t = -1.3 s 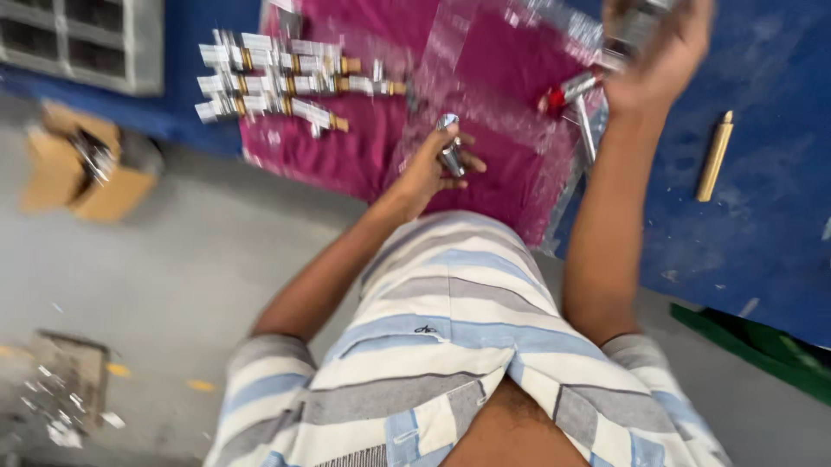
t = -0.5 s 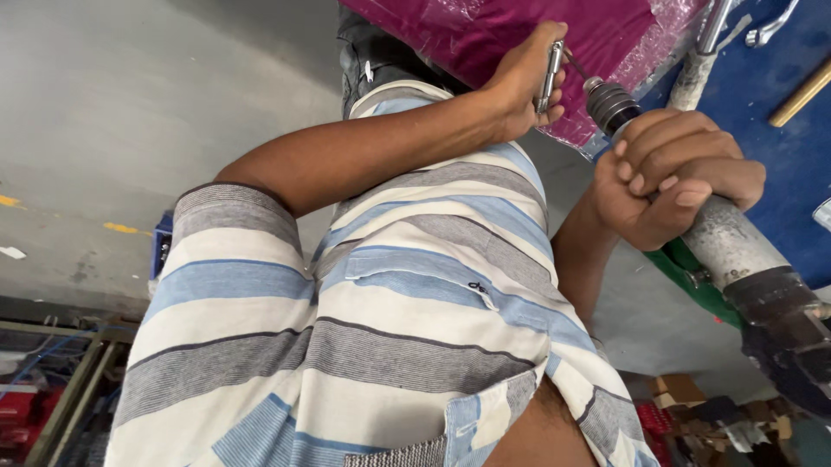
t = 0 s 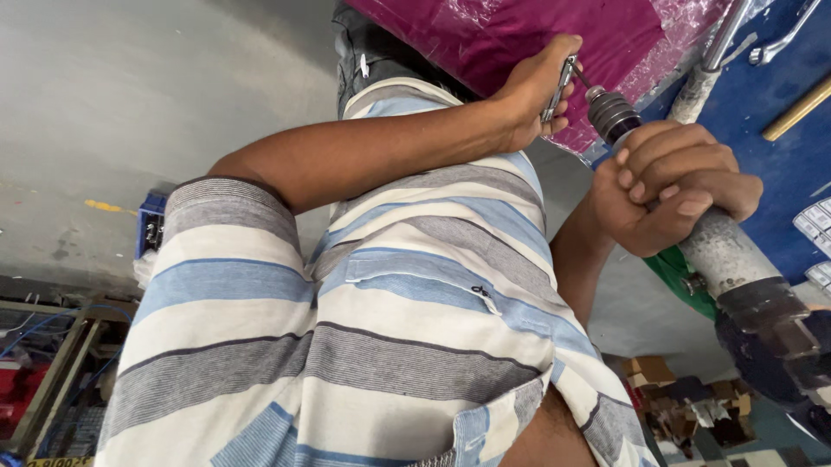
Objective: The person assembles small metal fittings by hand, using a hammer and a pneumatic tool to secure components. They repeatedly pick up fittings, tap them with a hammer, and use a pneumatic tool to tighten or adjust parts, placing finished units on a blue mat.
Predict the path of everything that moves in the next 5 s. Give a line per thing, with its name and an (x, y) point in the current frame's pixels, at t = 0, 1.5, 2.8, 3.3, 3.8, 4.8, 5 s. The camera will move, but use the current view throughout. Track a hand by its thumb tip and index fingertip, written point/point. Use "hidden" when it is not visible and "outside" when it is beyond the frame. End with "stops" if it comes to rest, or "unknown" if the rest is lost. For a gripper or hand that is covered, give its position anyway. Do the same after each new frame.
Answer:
pneumatic screwdriver: (721, 249) outside outside outside outside hidden hidden
assembled chrome valve with handle: (560, 88) (498, 50) (445, 78) hidden hidden hidden hidden
chrome valve body with brass stem: outside outside outside outside outside (580, 71) (629, 156)
chrome lever handle cap: hidden hidden hidden hidden hidden (599, 92) (644, 101)
left hand: (576, 42)/(579, 74) (485, 57)/(500, 14) (472, 64)/(472, 44) (483, 48)/(480, 32) outside (556, 44)/(579, 16) (574, 94)/(608, 81)
right hand: (699, 203)/(686, 192) outside unknown

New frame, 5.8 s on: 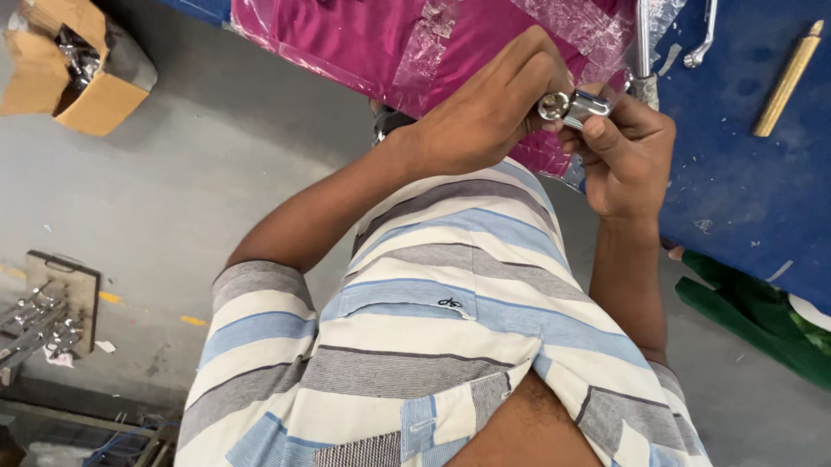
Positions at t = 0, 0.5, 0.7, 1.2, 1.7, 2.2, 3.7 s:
red-headed mallet: (643, 62) (643, 62) (643, 62) (643, 62) (643, 62) (630, 122) (652, 155)
chrome valve body with brass stem: (552, 106) (569, 97) (561, 69) (539, 48) hidden hidden hidden
chrome lever handle cap: (588, 109) (590, 109) (573, 112) (536, 87) (544, 56) (552, 53) (594, 65)
left hand: (546, 111)/(557, 94) (558, 123)/(558, 90) (554, 83)/(556, 79) (522, 52)/(553, 36) (522, 94)/(541, 51) (548, 85)/(550, 41) (556, 73)/(588, 59)
right hand: (593, 120)/(580, 101) (594, 115)/(585, 88) (544, 132)/(589, 99) (511, 103)/(549, 69) (534, 83)/(554, 62) (629, 123)/(615, 123) (637, 156)/(624, 139)

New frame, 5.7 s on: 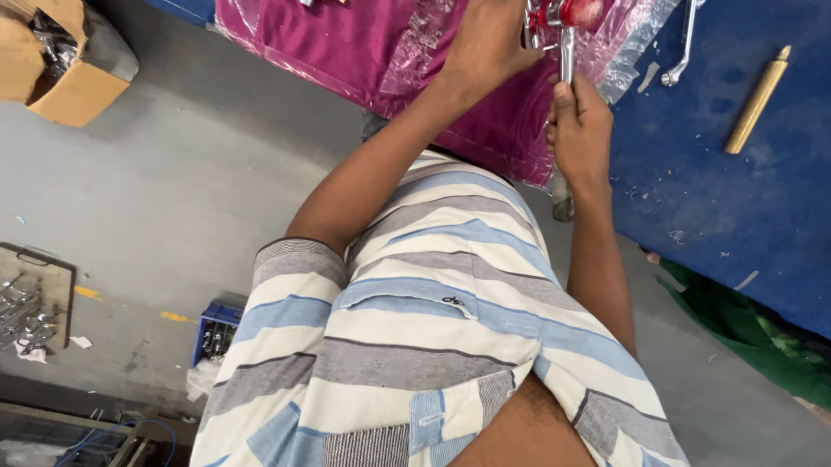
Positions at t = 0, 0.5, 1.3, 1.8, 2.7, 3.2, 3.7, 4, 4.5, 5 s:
pneumatic screwdriver: hidden hidden outside outside (627, 194) (608, 186) (576, 190) (604, 193) (665, 184) hidden
red-headed mallet: (566, 80) (569, 76) (617, 91) stops
chrome valve body with brass stem: hidden hidden (500, 3) outside hidden hidden hidden hidden hidden (453, 53)
chrome lever handle cap: hidden (543, 39) (501, 32) (500, 13) (510, 131) (513, 137) (513, 151) (520, 151) (528, 123) (492, 52)
right hand: (558, 86)/(549, 91) (595, 68)/(584, 68) outside outside (590, 145)/(588, 152) (573, 136)/(575, 146) (552, 143)/(553, 155) (577, 142)/(575, 156) (615, 126)/(625, 138) unknown

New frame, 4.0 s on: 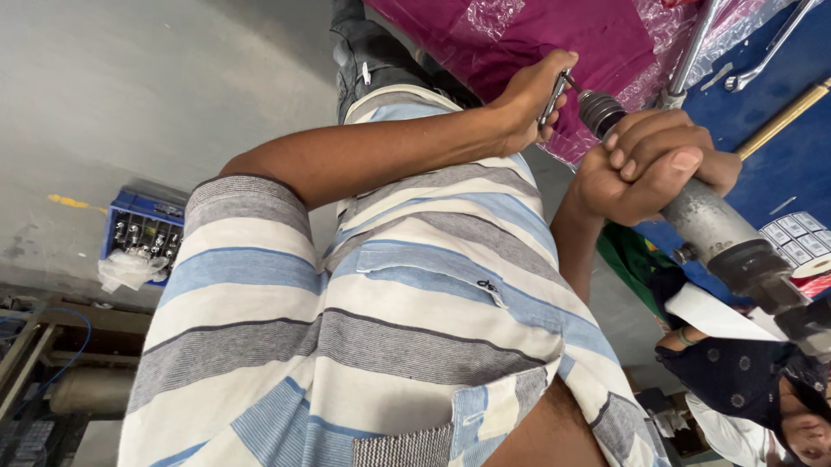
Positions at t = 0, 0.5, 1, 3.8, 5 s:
pneumatic screwdriver: (701, 221) (758, 222) hidden outside hidden
chrome lever handle cap: (553, 99) (570, 67) (638, 13) hidden hidden
chrome valve body with brass stem: outside outside outside outside (789, 311)
left hand: (572, 54)/(565, 87) (597, 14)/(586, 52) (595, 30)/outside outside (674, 181)/(722, 187)
right hand: (687, 153)/(669, 160) (745, 155)/(741, 164) unknown

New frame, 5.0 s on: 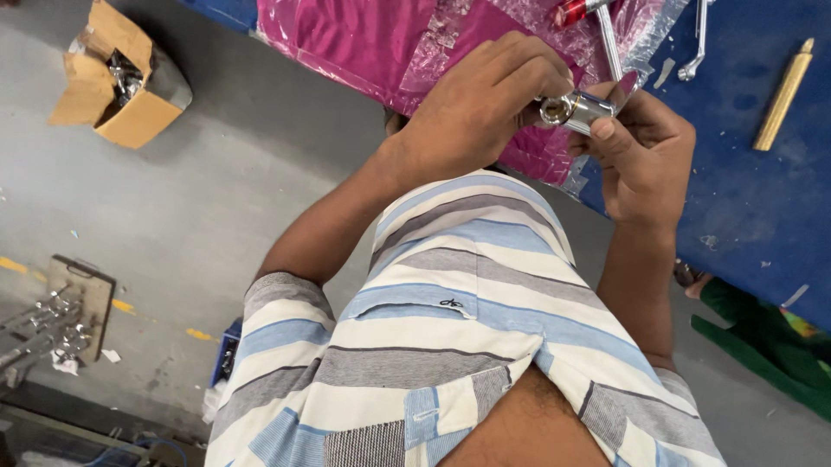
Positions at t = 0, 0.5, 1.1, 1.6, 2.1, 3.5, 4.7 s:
brass punch rod: (783, 96) (783, 96) (783, 96) (783, 96) (783, 96) (783, 96) (608, 61)
chrome valve body with brass stem: (554, 110) (549, 112) (539, 45) (534, 47) (556, 56) (557, 84) (560, 66)
chrome lever handle cap: (593, 112) (583, 112) (610, 73) (578, 88) (582, 89) (564, 113) (565, 90)
left hand: (540, 114)/(557, 93) (544, 124)/(548, 100) (529, 35)/(528, 36) (532, 48)/(532, 54) (559, 66)/(546, 61) (547, 104)/(573, 80) (557, 75)/(581, 42)
right hand: (601, 122)/(592, 102) (591, 118)/(576, 98) (605, 81)/(635, 55) (559, 108)/(591, 79) (553, 106)/(587, 74) (591, 99)/(583, 98) (593, 78)/(595, 59)

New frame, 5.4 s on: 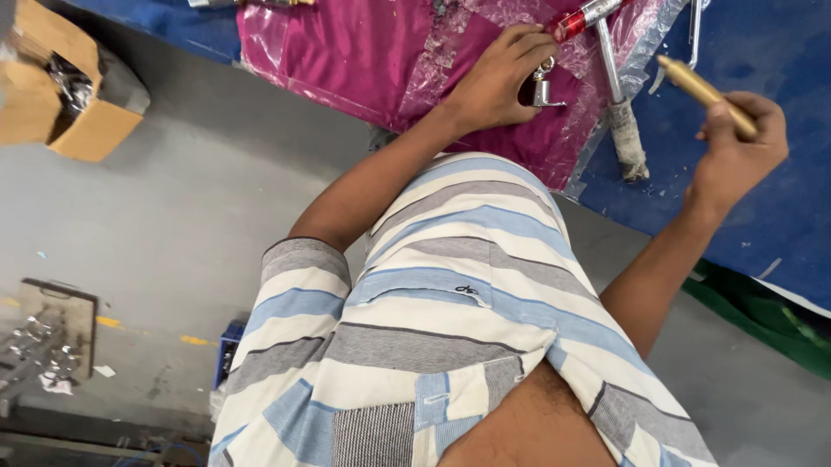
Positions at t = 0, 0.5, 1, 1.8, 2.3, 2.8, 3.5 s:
chrome valve body with brass stem: (544, 65) (541, 71) (520, 83) (542, 121) (522, 94) (487, 50) (528, 78)
chrome lever handle cap: (543, 95) (563, 87) (574, 108) (560, 128) (534, 126) (568, 114) (553, 107)
left hand: (534, 105)/(556, 48) (542, 89)/(558, 43) (515, 99)/(531, 70) (517, 111)/(548, 107) (521, 104)/(531, 95) (491, 60)/(502, 44) (529, 95)/(542, 69)
right hand: (713, 99)/(727, 90) (570, 86)/(561, 77) (570, 120)/(571, 98) (565, 132)/(556, 123) (514, 141)/(548, 111) (552, 126)/(576, 97) (536, 125)/(561, 92)

